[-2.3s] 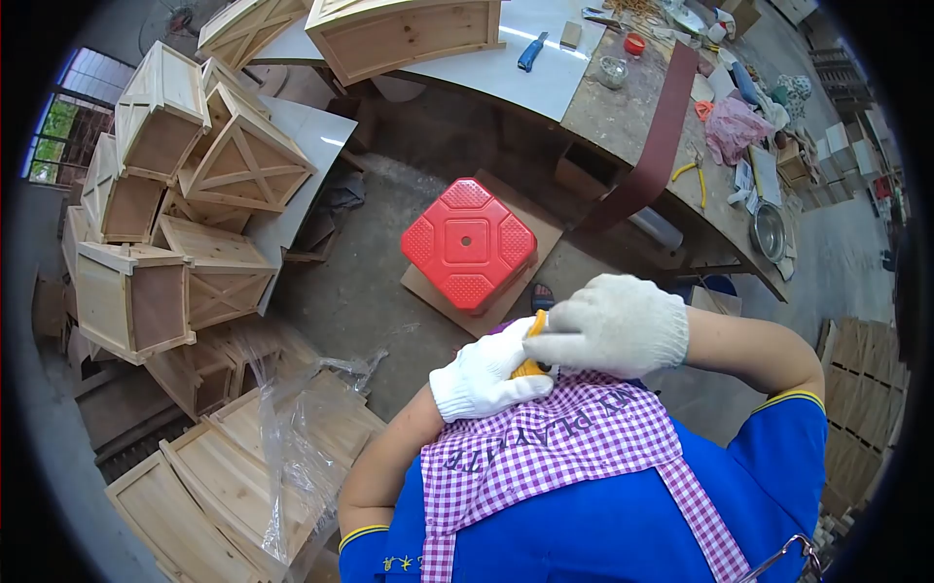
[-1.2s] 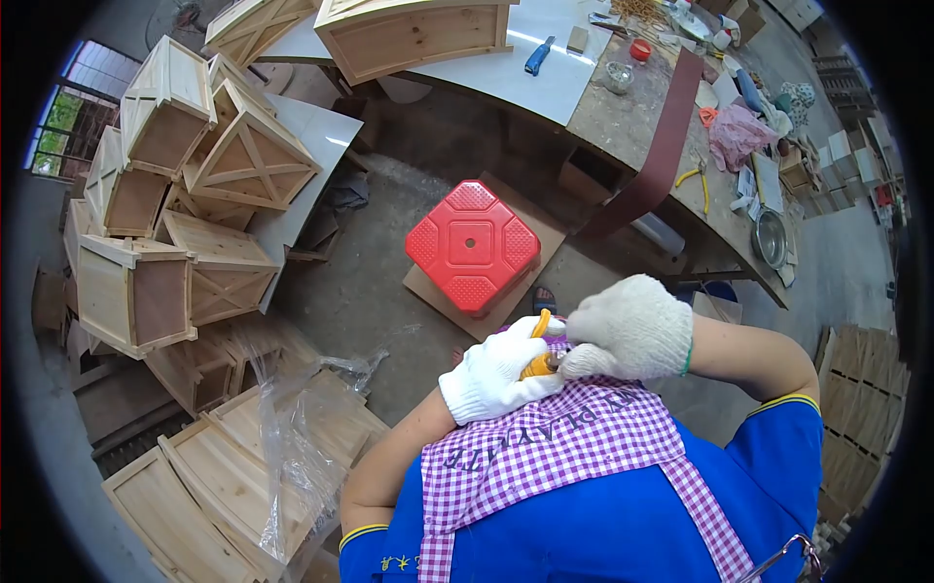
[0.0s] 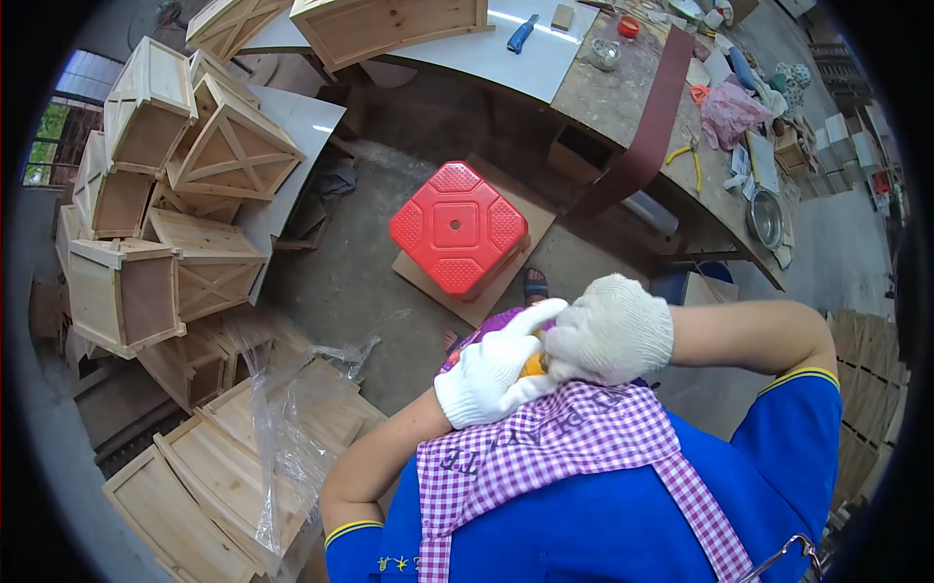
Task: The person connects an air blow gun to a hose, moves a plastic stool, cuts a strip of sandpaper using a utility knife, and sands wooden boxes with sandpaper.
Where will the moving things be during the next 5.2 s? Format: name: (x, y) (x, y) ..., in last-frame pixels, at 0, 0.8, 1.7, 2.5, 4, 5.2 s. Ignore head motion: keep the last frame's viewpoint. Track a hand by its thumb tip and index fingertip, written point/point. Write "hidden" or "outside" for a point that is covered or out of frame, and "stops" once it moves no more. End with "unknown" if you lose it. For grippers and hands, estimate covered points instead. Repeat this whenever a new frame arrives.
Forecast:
yellow air blow gun: (534, 361) (528, 354) (525, 361) (522, 346) (529, 347) (529, 351)
small metal plug fitting: hidden hidden (545, 359) (570, 302) hidden (545, 350)
left hand: (556, 384)/(545, 349) (552, 373)/(559, 320) (561, 382)/(568, 326) (556, 362)/(537, 339) (545, 360)/(536, 309) (545, 369)/(540, 340)
right hand: (562, 366)/(564, 349) (571, 354)/(543, 330) (552, 388)/(541, 346) (572, 294)/(559, 295) (543, 343)/(540, 335) (564, 354)/(562, 341)

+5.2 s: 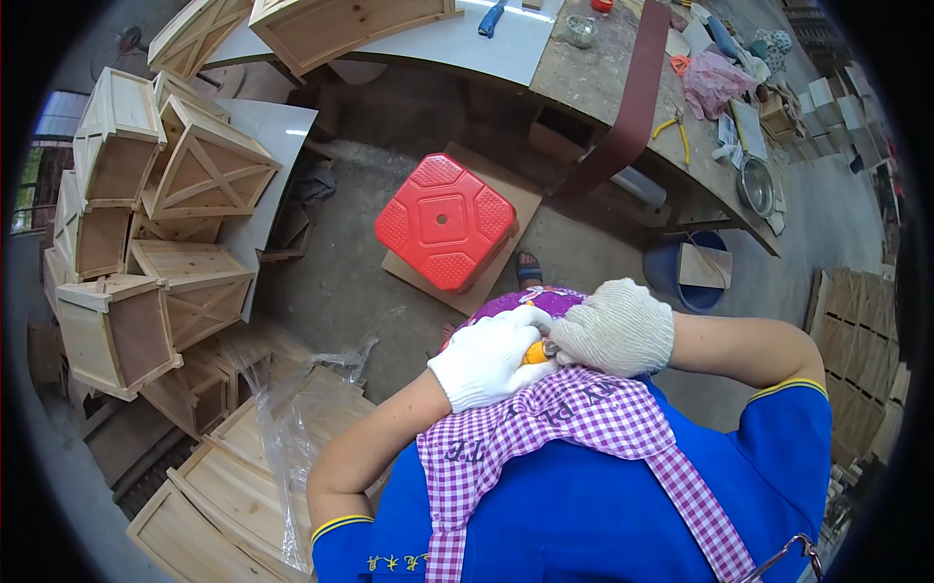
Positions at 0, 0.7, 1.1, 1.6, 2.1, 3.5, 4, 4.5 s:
yellow air blow gun: (534, 353) (528, 349) (527, 351) (532, 361) (531, 360) (531, 340) (625, 311) (638, 333)
left hand: (553, 370)/(544, 340) (556, 368)/(557, 327) (552, 364)/(540, 333) (551, 373)/(546, 339) (553, 381)/(553, 342) (534, 348)/(521, 326) (644, 343)/(644, 337) (639, 342)/(624, 327)
right hand: (571, 353)/(567, 339) (567, 355)/(551, 334) (563, 342)/(552, 314) (558, 359)/(564, 340) (572, 360)/(554, 325) (541, 333)/(555, 351) (652, 302)/(643, 287) (650, 323)/(638, 315)

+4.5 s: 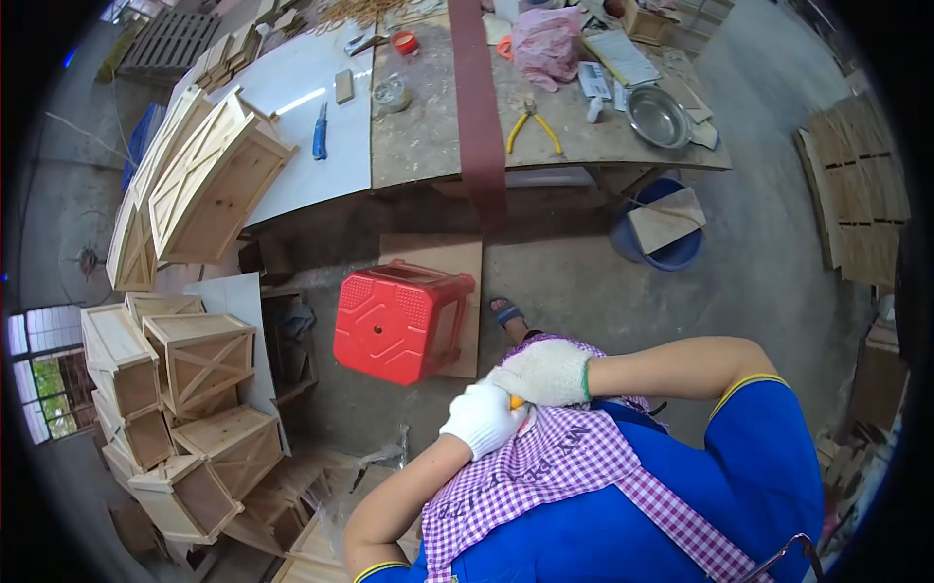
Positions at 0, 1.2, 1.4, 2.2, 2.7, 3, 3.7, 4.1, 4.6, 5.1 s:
yellow air blow gun: (515, 402) (511, 309) (494, 219) (627, 241) (693, 252) (740, 297) (741, 295) (727, 292) (713, 291) (711, 226)
air hose with quick coupler: (674, 214) (674, 214) (674, 214) (674, 214) (674, 214) (674, 214) (674, 214) (700, 223) (683, 247) (658, 279)
small metal plug fitting: hidden hidden (508, 201) hidden hidden hidden hidden hidden hidden (702, 204)
left hand: (522, 408)/(511, 395) (535, 316)/(537, 299) (522, 246)/(528, 243) (633, 250)/(624, 242) (693, 261)/(689, 226) (660, 194)/(660, 202) (599, 198)/(602, 201) (594, 200)/(598, 201) (610, 199)/(614, 201) (688, 279)/(688, 282)
right hand: (511, 395)/(504, 388) (520, 309)/(516, 298) (518, 209)/(522, 203) (634, 220)/(636, 231) (708, 242)/(699, 240) (751, 284)/(745, 285) (737, 277)/(732, 282) (722, 270)/(718, 277) (705, 267)/(704, 276) (698, 205)/(696, 202)

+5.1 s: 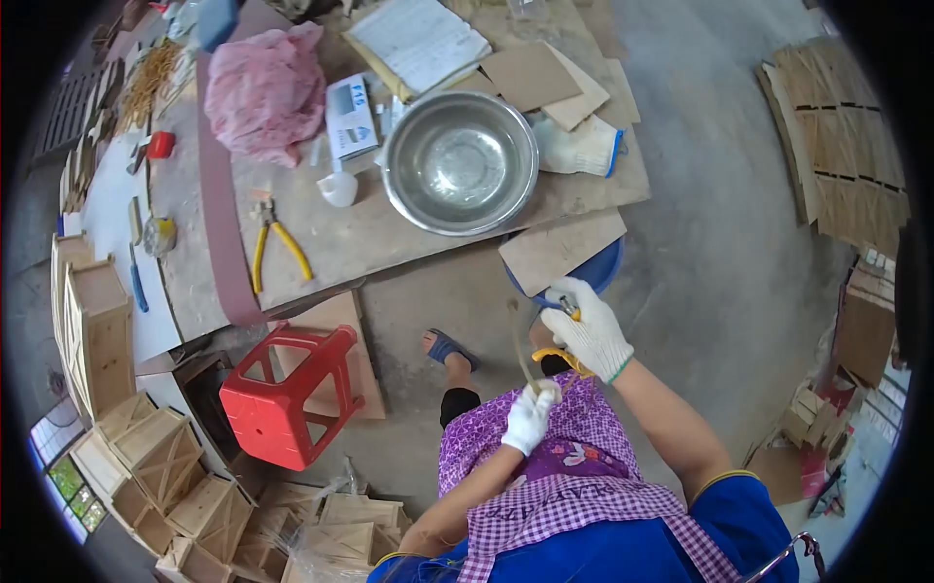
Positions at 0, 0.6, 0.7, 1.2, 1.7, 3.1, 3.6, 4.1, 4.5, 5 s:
yellow air blow gun: (575, 347) (637, 426) (636, 409) (668, 389) (746, 387) (664, 436) (599, 539) (601, 469) (669, 487) (662, 519)
air hose with quick coupler: (524, 364) (574, 428) (567, 435) (572, 450) (648, 429) hidden (539, 408) (547, 434) (568, 438) (593, 465)
small metal plug fitting: (565, 302) (638, 353) (653, 337) hidden hidden hidden hidden (564, 462) (602, 516) hidden
left hand: (551, 391)/(555, 389) (514, 499)/(513, 484) (504, 506)/(502, 489) (508, 511)/(499, 490) (568, 491)/(552, 472) (643, 518)/(628, 503) (550, 466)/(565, 429) (543, 483)/(546, 447) (576, 495)/(583, 460) (615, 538)/(608, 496)
right hand: (550, 315)/(559, 291) (668, 329)/(581, 340) (682, 319)/(606, 324) (688, 317)/(639, 335) (744, 336)/(709, 345) (588, 401)/(588, 392) (554, 527)/(553, 513) (591, 483)/(595, 460) (659, 511)/(692, 466) (650, 543)/(690, 488)

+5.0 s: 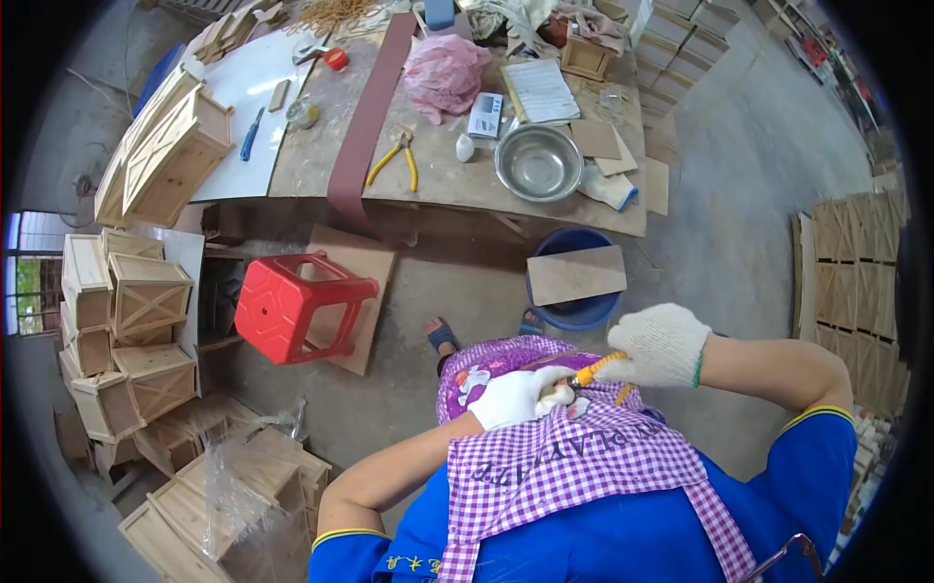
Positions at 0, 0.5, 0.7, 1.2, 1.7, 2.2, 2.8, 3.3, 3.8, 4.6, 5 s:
yellow air blow gun: (610, 364) (590, 346) (594, 339) (600, 363) (599, 323) (601, 274) (658, 210) (682, 188) (698, 186) (611, 246) (628, 277)
air hose with quick coupler: (555, 386) (535, 372) (528, 370) (537, 390) (537, 366) (540, 337) (641, 309) (631, 316) (619, 301) (595, 315) (579, 323)
left hand: (570, 394)/(569, 370) (551, 384)/(544, 362) (543, 386)/(537, 362) (552, 403)/(546, 379) (530, 406)/(539, 335) (554, 346)/(555, 327) (630, 336)/(619, 285) (613, 364)/(613, 340) (603, 345)/(607, 346) (627, 302)/(623, 285) (569, 291)/(576, 275)
right hand: (601, 375)/(631, 351) (584, 362)/(610, 338) (590, 352)/(598, 326) (604, 381)/(632, 350) (607, 338)/(621, 310) (628, 291)/(666, 215) (643, 230)/(635, 218) (676, 200)/(652, 193) (689, 200)/(674, 195) (596, 284)/(586, 273) (611, 287)/(606, 279)

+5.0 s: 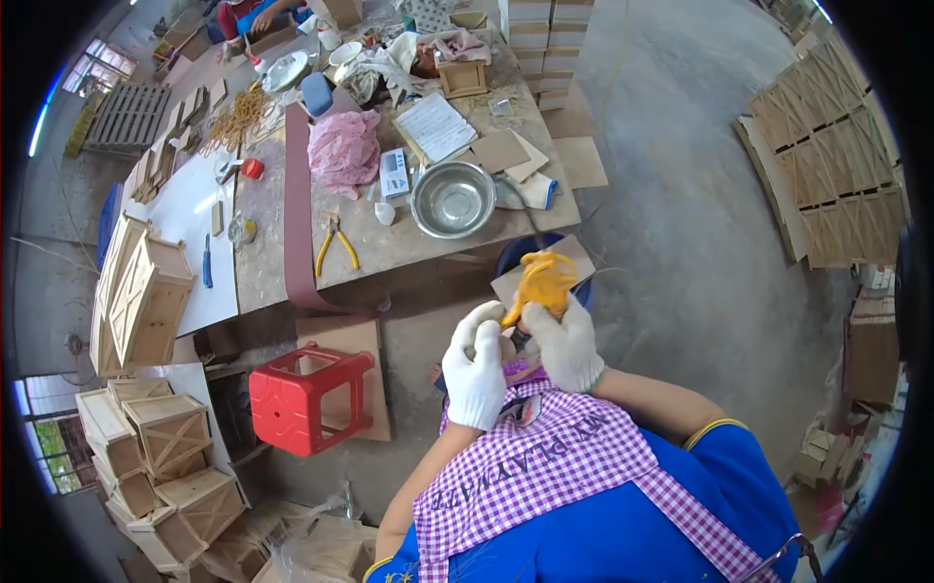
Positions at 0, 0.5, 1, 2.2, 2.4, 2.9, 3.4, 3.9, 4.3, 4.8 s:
yellow air blow gun: (543, 284) (527, 301) (550, 325) (582, 364) (584, 371) (567, 390) (576, 388) (574, 386) (582, 336) (615, 275)
air hose with quick coupler: (511, 345) (515, 363) (519, 379) (538, 390) (541, 395) (510, 370) (500, 374) (478, 376) (501, 373) (539, 331)
left hand: (488, 321)/(493, 303) (508, 338)/(498, 314) (539, 379)/(538, 364) (566, 397)/(553, 388) (569, 400)/(556, 393) (570, 409)/(561, 398) (573, 412)/(560, 401) (564, 411)/(545, 395) (514, 384)/(521, 357) (534, 330)/(542, 315)
right hand: (527, 302)/(524, 295) (520, 323)/(510, 319) (563, 340)/(554, 310) (603, 367)/(579, 341) (610, 369)/(583, 345) (599, 383)/(572, 371) (589, 392)/(583, 378) (564, 392)/(563, 383) (571, 321)/(556, 324) (549, 317)/(523, 287)

